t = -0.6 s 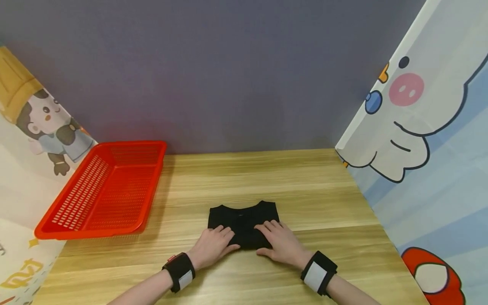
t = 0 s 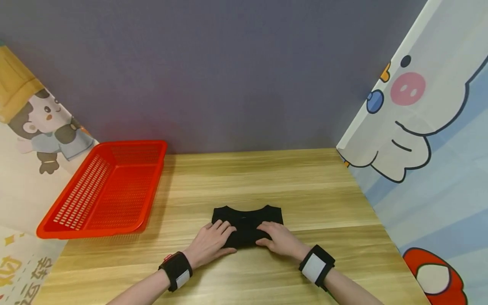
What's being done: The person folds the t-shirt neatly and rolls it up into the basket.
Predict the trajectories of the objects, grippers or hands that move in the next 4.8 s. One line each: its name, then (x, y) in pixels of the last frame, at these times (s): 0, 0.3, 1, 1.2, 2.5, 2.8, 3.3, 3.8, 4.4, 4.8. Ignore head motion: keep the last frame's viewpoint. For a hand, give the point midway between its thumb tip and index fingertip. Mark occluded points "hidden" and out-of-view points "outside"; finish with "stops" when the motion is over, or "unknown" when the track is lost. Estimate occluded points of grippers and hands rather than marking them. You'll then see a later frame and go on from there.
right hand: (258, 238) (257, 239) (256, 239) (255, 239) (254, 239) (255, 238) (254, 238) (254, 238) (255, 232) (261, 228)

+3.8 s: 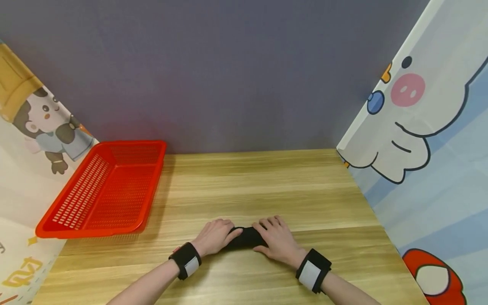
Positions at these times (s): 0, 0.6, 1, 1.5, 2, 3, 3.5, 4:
black t-shirt: (247, 237) (245, 236) (247, 236) (247, 239) (248, 240) (241, 234) (230, 224) (210, 207)
left hand: (237, 235) (234, 235) (233, 241) (234, 252) (238, 257) (243, 240) (231, 230) (210, 222)
right hand: (254, 239) (256, 233) (261, 228) (270, 222) (271, 218) (249, 213) (237, 202) (217, 185)

